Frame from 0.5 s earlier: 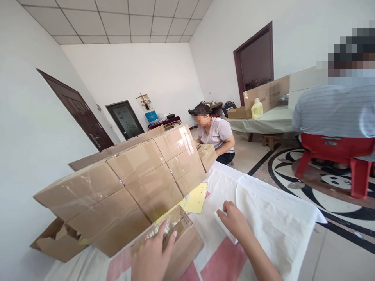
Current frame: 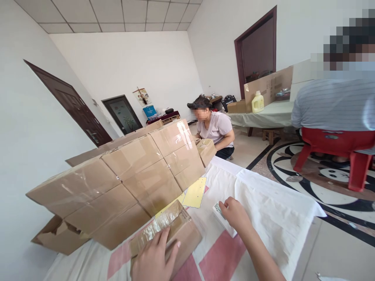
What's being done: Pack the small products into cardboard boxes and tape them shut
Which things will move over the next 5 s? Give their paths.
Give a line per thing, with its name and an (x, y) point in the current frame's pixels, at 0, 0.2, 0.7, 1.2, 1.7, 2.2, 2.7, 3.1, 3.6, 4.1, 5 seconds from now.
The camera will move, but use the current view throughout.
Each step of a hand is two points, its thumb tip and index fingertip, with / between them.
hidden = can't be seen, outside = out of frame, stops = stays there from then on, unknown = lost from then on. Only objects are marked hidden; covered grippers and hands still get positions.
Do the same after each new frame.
cardboard box with old tape and print: (167, 242) (167, 243) (168, 240) (168, 237) (159, 243) stops
white tape dispenser: (224, 219) (225, 220) (225, 220) (225, 219) (227, 227) (225, 218) (227, 221) stops
left hand: (171, 241)/(168, 229) (171, 237)/(169, 228) (171, 237)/(167, 224) (173, 236)/(169, 224) (233, 239)/(222, 213) (235, 233)/(219, 205) (234, 233)/(221, 206) (236, 236)/(222, 206) (235, 236)/(222, 205) (235, 236)/(223, 207) (235, 234)/(221, 203)
right hand: (221, 202)/(226, 211) (221, 203)/(225, 211) (221, 203)/(226, 211) (220, 202)/(226, 210) (222, 203)/(229, 216) (228, 209)/(230, 219) (227, 214)/(227, 219) (225, 215)/(227, 218) (223, 210)/(227, 218) (227, 214)/(229, 223) (229, 220)/(236, 229)

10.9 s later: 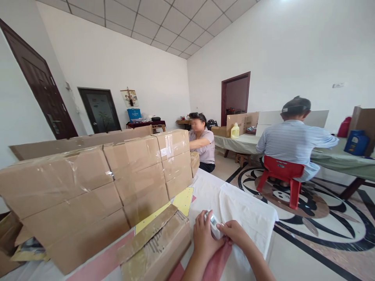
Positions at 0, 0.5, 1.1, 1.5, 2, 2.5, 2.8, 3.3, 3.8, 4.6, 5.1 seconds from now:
left hand: (221, 237)/(212, 212) (219, 236)/(212, 212) (219, 236)/(212, 212) (222, 236)/(212, 212) (220, 236)/(212, 212) (219, 234)/(212, 212) (219, 235)/(211, 212) (221, 235)/(210, 210) (223, 236)/(210, 211) (224, 237)/(211, 212) (217, 270)/(214, 252)
right hand: (214, 225)/(228, 235) (216, 225)/(228, 236) (218, 224)/(226, 237) (220, 224)/(227, 237) (220, 226)/(228, 237) (220, 224)/(228, 238) (220, 224)/(227, 239) (220, 224)/(228, 238) (221, 226)/(226, 238) (224, 231)/(227, 241) unknown

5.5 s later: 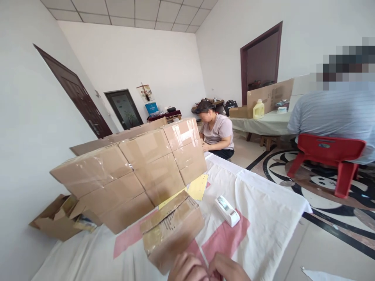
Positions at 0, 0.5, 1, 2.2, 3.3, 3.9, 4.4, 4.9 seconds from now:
cardboard box with old tape and print: (173, 230) (171, 226) (175, 222) (172, 231) (169, 233) (217, 170) (213, 159) (212, 160)

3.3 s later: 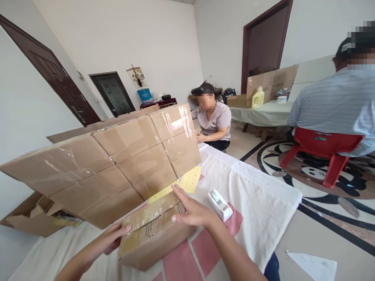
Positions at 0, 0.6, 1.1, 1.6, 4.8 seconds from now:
cardboard box with old tape and print: (157, 230) (210, 163) (208, 150) stops
cardboard box with torn flaps: hidden (60, 208) (60, 208) (60, 208) (164, 226)
blue and yellow product packet: (67, 219) (67, 219) (67, 219) (67, 219) outside
right hand: (172, 221)/(174, 185) (227, 179)/(235, 162) (206, 154)/(220, 144) (170, 166)/(174, 160) outside/(156, 274)

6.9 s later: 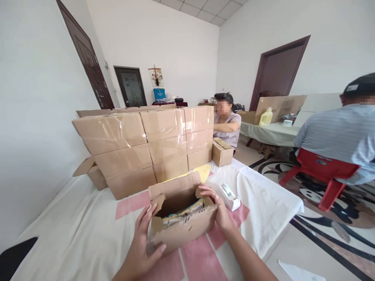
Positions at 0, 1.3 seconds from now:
left hand: (159, 237)/(152, 211) (149, 210)/(164, 210)

